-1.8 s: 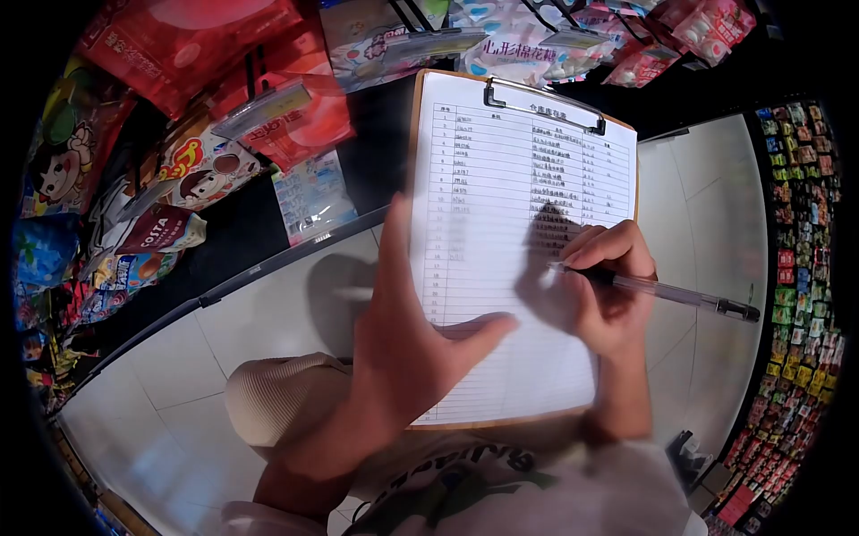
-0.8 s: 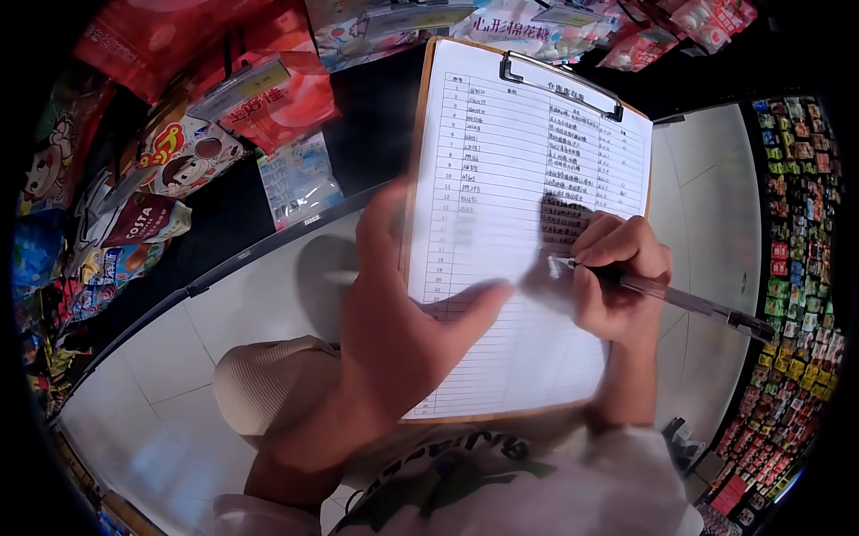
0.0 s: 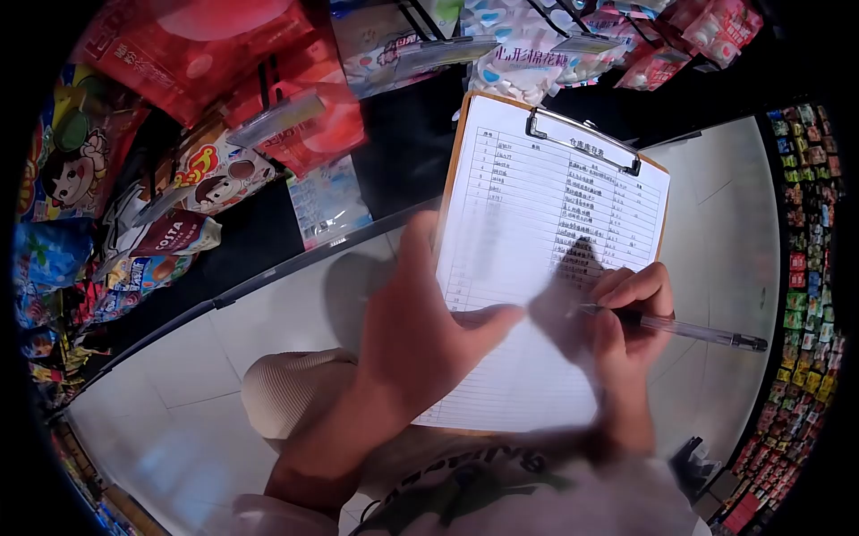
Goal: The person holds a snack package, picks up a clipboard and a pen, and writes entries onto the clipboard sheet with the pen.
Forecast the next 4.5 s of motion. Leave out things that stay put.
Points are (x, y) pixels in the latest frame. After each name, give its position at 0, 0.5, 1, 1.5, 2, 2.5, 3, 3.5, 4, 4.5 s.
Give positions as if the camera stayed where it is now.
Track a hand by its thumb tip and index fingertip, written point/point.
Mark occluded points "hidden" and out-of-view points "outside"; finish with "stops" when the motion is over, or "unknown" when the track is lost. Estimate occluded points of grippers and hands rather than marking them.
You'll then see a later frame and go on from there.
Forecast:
clear pen with black cap: (674, 327) (680, 318) (671, 322) (661, 348) (649, 353) (645, 348) (645, 345) stops
left hand: (510, 309)/(449, 213) (534, 313)/(465, 204) (526, 307)/(464, 207) (514, 304)/(460, 213) (519, 308)/(460, 212) (516, 304)/(463, 214) (515, 302)/(462, 213) stops
right hand: (597, 307)/(612, 298) (606, 296)/(623, 287) (586, 294)/(607, 287) (565, 301)/(590, 305) (559, 303)/(585, 310) (555, 300)/(580, 306) (553, 297)/(578, 304) (555, 300)/(583, 306) (558, 296)/(584, 303) (557, 294)/(585, 302)

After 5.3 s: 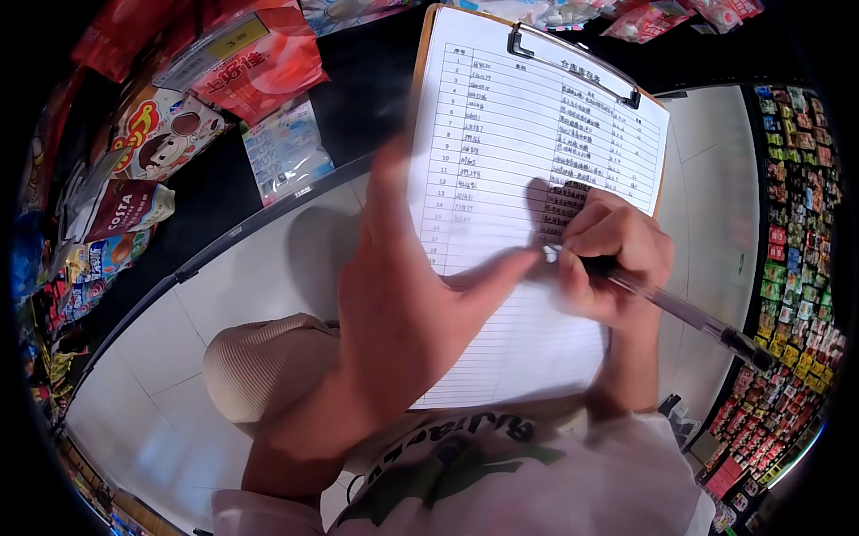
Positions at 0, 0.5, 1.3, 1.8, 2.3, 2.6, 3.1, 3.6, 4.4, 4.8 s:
wooden clipboard with inventory sheet: (526, 216) (528, 216) (526, 218) (526, 218) (523, 217) (521, 216) (522, 215) (518, 214) (541, 207) (546, 210)
clear pen with black cap: (670, 303) (674, 306) (672, 307) (670, 309) (669, 306) (667, 306) (671, 302) (668, 299) (687, 309) (693, 316)
left hand: (497, 250)/(430, 139) (501, 251)/(424, 136) (501, 252)/(426, 139) (503, 253)/(431, 143) (497, 253)/(421, 141) (496, 254)/(423, 141) (500, 252)/(420, 138) (497, 248)/(418, 139) (509, 261)/(407, 139) (519, 267)/(418, 138)
right hand: (555, 242)/(588, 253) (561, 244)/(594, 255) (558, 243)/(592, 255) (559, 244)/(593, 256) (557, 244)/(591, 255) (557, 244)/(589, 257) (558, 243)/(591, 255) (554, 241)/(586, 250) (575, 250)/(607, 256) (588, 256)/(617, 262)

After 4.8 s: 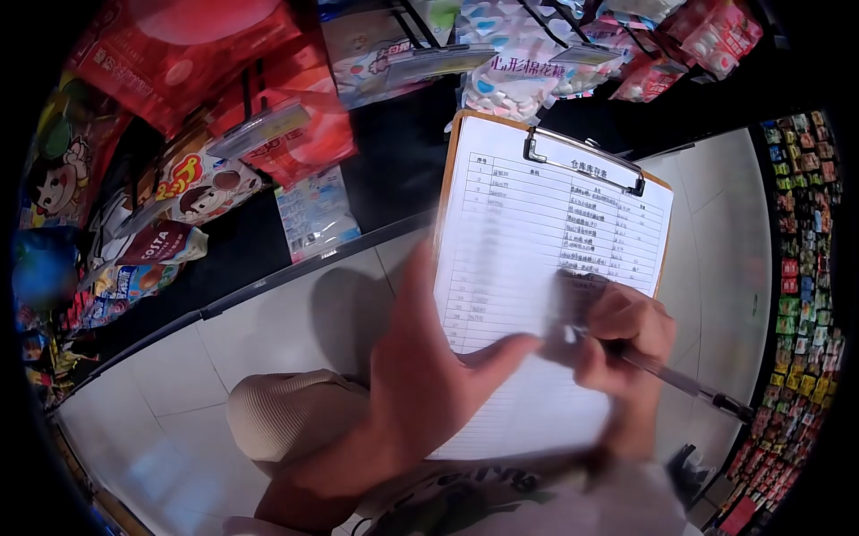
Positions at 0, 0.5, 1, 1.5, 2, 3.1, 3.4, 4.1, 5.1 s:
wooden clipboard with inventory sheet: (541, 292) (537, 293) (524, 292) (523, 289) (521, 288) (522, 290) (520, 290) hidden (518, 286)
clear pen with black cap: (670, 375) (665, 370) (654, 373) (652, 366) stops
left hand: (519, 339)/(437, 232) (514, 334)/(436, 238) (512, 334)/(427, 236) (506, 330)/(435, 233) stops
right hand: (578, 328)/(602, 333) (575, 323)/(596, 329) (556, 321)/(582, 331) (553, 318)/(586, 326) stops

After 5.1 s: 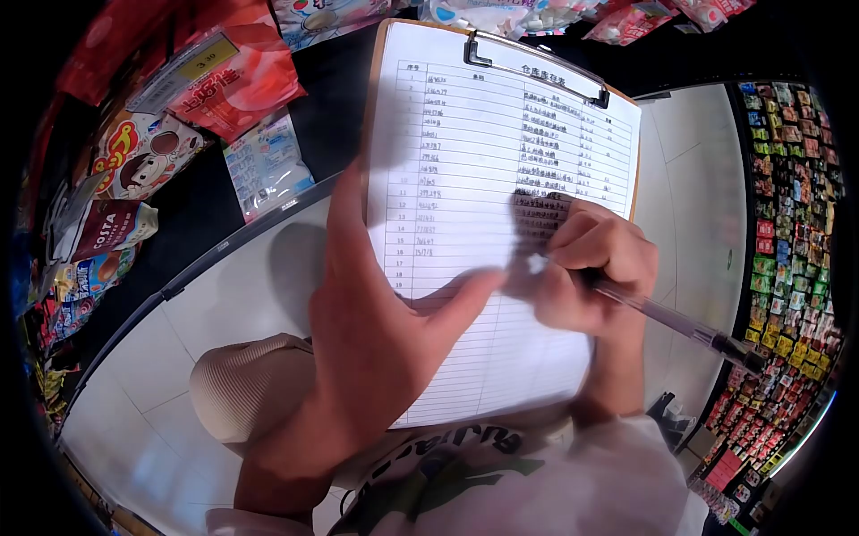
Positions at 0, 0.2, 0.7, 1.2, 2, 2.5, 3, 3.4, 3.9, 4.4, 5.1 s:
clear pen with black cap: (658, 312) (654, 315) (652, 313) (653, 308) (673, 310) (675, 312) (662, 318) (656, 314) stops
right hand: (538, 254)/(573, 265) (534, 252)/(571, 264) (534, 253)/(570, 260) (537, 252)/(570, 261) (556, 256)/(591, 263) (559, 256)/(591, 260) (544, 258)/(579, 269) (538, 256)/(574, 266) (531, 254)/(571, 263) (533, 254)/(573, 262) (540, 253)/(575, 263)

